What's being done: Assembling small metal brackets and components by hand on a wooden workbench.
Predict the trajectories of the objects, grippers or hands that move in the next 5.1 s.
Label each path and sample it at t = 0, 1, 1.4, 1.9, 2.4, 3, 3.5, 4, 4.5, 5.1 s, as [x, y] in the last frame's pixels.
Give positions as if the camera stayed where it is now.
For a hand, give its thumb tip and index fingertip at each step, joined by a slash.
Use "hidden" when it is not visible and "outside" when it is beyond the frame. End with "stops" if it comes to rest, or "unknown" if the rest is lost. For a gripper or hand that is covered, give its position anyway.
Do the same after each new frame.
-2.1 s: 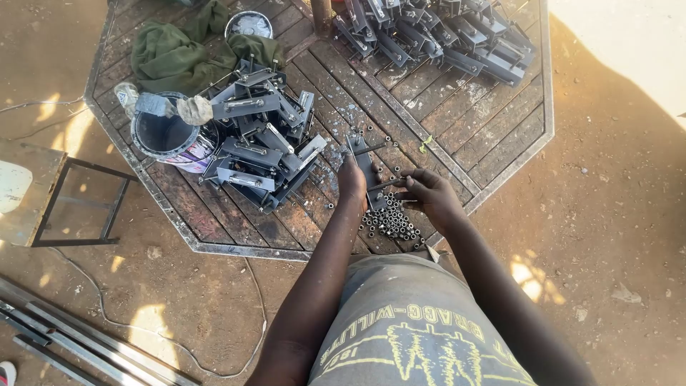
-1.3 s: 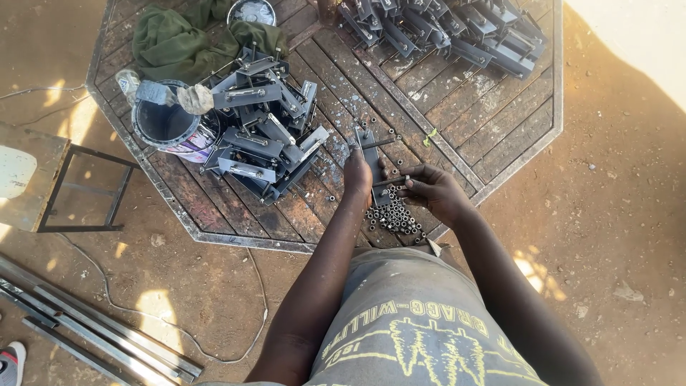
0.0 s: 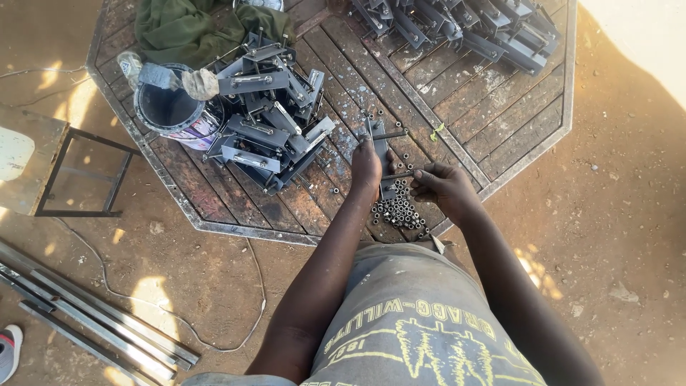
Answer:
grey metal bracket with bolts: [381, 157] [380, 157] [380, 160] [380, 160] [381, 162] [369, 167] [365, 153] [385, 158] [392, 160] [396, 163]
small steel hex nut: [416, 174] [415, 171] [412, 171] [416, 171] [414, 174] [395, 182] [393, 166] [413, 174] [420, 179] [421, 185]
left hand: [358, 140]/[371, 144] [362, 139]/[375, 145] [360, 141]/[375, 147] [361, 142]/[374, 148] [365, 143]/[377, 149] [353, 147]/[357, 154] [349, 134]/[358, 142] [371, 137]/[381, 149] [380, 141]/[390, 149] [385, 135]/[393, 150]
right hand: [416, 173]/[413, 173] [416, 168]/[411, 174] [409, 172]/[411, 162] [421, 162]/[414, 177] [411, 176]/[413, 170] [418, 200]/[420, 192] [408, 193]/[411, 191] [415, 140]/[418, 134] [425, 137]/[425, 134] [427, 136]/[425, 143]

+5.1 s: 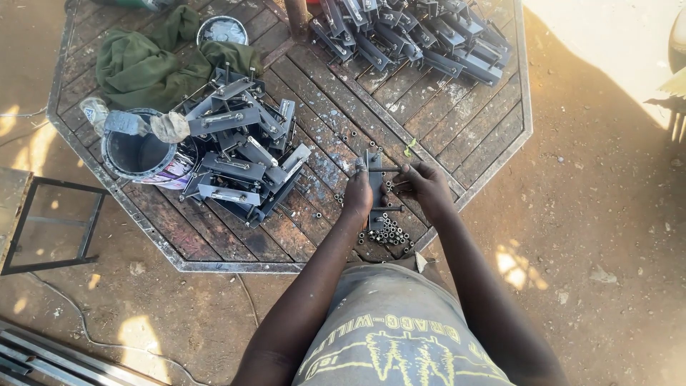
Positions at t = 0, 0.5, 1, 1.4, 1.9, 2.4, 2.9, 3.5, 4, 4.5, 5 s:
grey metal bracket with bolts: [375, 189] [376, 192] [378, 193] [377, 192] [362, 193] [344, 190] [353, 183] [365, 180] [373, 182] stops
small steel hex nut: [402, 208] [401, 212] [402, 215] [398, 215] [388, 209] hidden hidden hidden hidden hidden hidden
small steel hex nut: [401, 168] [403, 173] [404, 175] [405, 175] [387, 173] [364, 169] [376, 165] hidden hidden hidden hidden
small steel hex nut: hidden hidden hidden hidden hidden hidden hidden [389, 152] [392, 161] stops
left hand: [362, 164]/[371, 176] [357, 166]/[376, 182] [357, 168]/[378, 183] [362, 161]/[384, 181] [342, 177]/[356, 184] [323, 175]/[336, 180] [349, 158]/[359, 170] [365, 164]/[373, 176] [374, 169]/[380, 181] [379, 168]/[382, 182] [379, 169]/[382, 184]
right hand: [402, 164]/[401, 170] [405, 167]/[403, 167] [403, 168]/[402, 183] [407, 162]/[400, 185] [392, 178]/[391, 194] [388, 207]/[389, 200] [391, 167]/[393, 163] [391, 157]/[389, 147] [393, 164]/[395, 156] [396, 159]/[403, 146] [398, 169]/[397, 160]

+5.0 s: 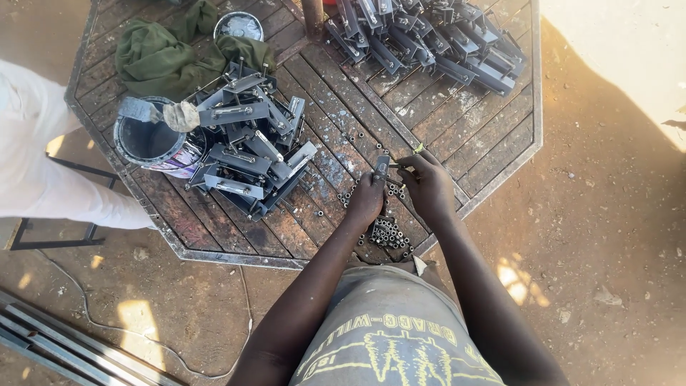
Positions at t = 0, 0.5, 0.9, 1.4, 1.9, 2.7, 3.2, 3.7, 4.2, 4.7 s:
grey metal bracket with bolts: [379, 182] [380, 183] [380, 183] [380, 183] [384, 181] [383, 179] [384, 182] [387, 173] [358, 169] [354, 173]
small steel hex nut: [399, 166] [397, 166] [400, 166] [398, 167] [399, 166] [398, 165] [388, 157] [380, 150] [373, 144] [365, 143]
left hand: [382, 171]/[384, 186] [382, 169]/[384, 187] [382, 173]/[385, 184] [380, 170]/[384, 186] [384, 169]/[382, 183] [384, 168]/[382, 184] [388, 174]/[382, 187] [387, 167]/[381, 179] [355, 149]/[362, 163] [348, 150]/[353, 160]
right hand: [400, 171]/[399, 162] [399, 171]/[396, 165] [397, 173]/[407, 145] [398, 172]/[400, 162] [402, 164]/[411, 172] [399, 167]/[410, 171] [402, 164]/[401, 187] [410, 157]/[410, 183] [400, 193]/[400, 184] [396, 194]/[402, 188]

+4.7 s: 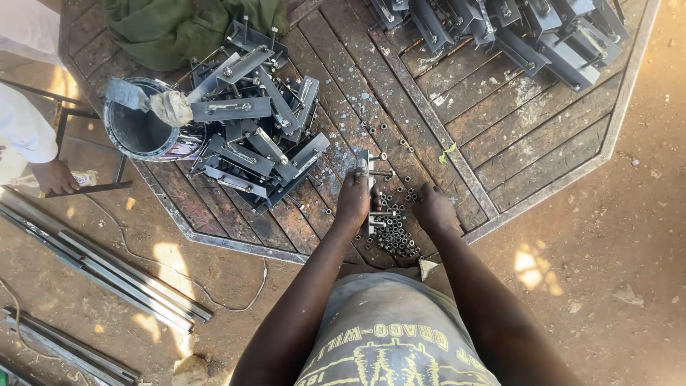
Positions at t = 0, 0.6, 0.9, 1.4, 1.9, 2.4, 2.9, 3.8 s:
grey metal bracket with bolts: [366, 191] [360, 196] [357, 200] [361, 203] [357, 203] [365, 206] stops
small steel hex nut: hidden [381, 229] [374, 244] [376, 248] [375, 256] [383, 254] [379, 268] [383, 260]
left hand: [361, 167]/[368, 171] [347, 176]/[358, 180] [346, 182]/[356, 183] [352, 187]/[362, 188] [347, 182]/[358, 185] [355, 190]/[368, 193] [351, 188]/[364, 191] [347, 189]/[360, 191]
right hand: [414, 205]/[422, 199] [384, 233]/[379, 220] [375, 249]/[368, 239] [375, 253]/[382, 242] [379, 259]/[376, 253] [383, 260]/[391, 251] [387, 272]/[383, 268] [384, 265]/[383, 253]

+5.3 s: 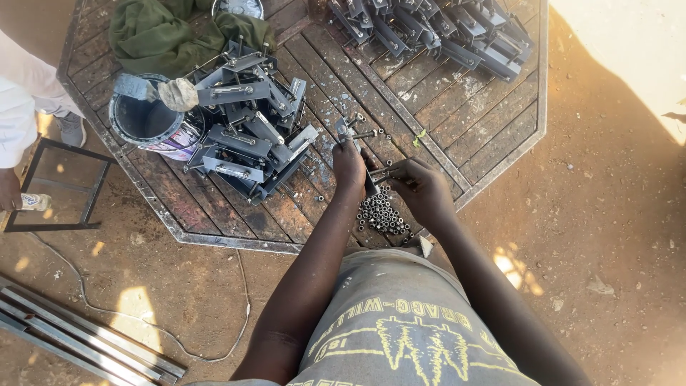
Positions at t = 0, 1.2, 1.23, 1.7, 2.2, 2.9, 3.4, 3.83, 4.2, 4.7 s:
grey metal bracket with bolts: [358, 157] [356, 159] [354, 160] [351, 136] [380, 125] [401, 113] [401, 112] [404, 121] [411, 127] [403, 133]
small steel hex nut: [390, 177] [384, 178] [383, 179] [390, 157] [429, 139] [453, 127] [443, 125] [446, 133] [449, 141] [446, 148]
left hand: [342, 134]/[354, 143] [341, 141]/[352, 145] [340, 140]/[351, 144] [334, 118]/[346, 129] [367, 112]/[375, 120] [391, 105]/[388, 113] [388, 103]/[394, 110] [390, 110]/[398, 118] [396, 116]/[405, 124] [393, 120]/[401, 129]
right hand: [388, 180]/[393, 174] [385, 183]/[387, 174] [386, 181]/[386, 173] [393, 161]/[389, 152] [436, 130]/[422, 137] [459, 124]/[454, 126] [447, 120]/[450, 129] [450, 131]/[449, 135] [452, 132]/[454, 142] [449, 152]/[449, 142]

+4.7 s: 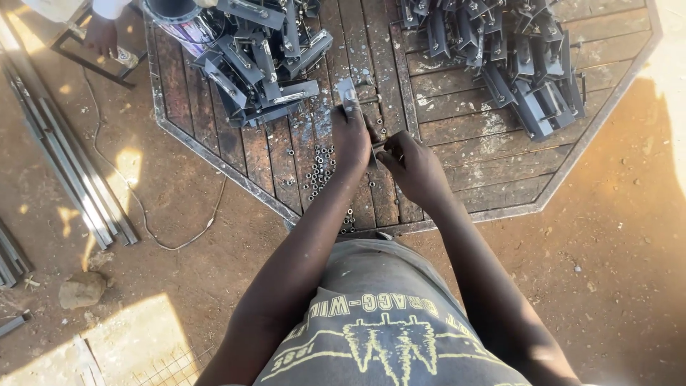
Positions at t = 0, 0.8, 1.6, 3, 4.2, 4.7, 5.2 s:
grey metal bracket with bolts: [357, 118] [338, 115] [307, 134] [366, 110] [324, 9] stops
small steel hex nut: [384, 151] [348, 149] hidden hidden hidden hidden hidden
left hand: [350, 99]/[360, 114] [319, 92]/[332, 109] [284, 114]/[292, 127] [280, 233]/[284, 240] [276, 160]/[276, 163] [315, 181]/[305, 187] [327, 170]/[323, 175]
right hand: [383, 156]/[391, 148] [346, 149]/[358, 163] [296, 159]/[304, 171] [378, 108]/[364, 114] [351, 99]/[352, 103] [333, 166]/[329, 150] [325, 169]/[323, 159]

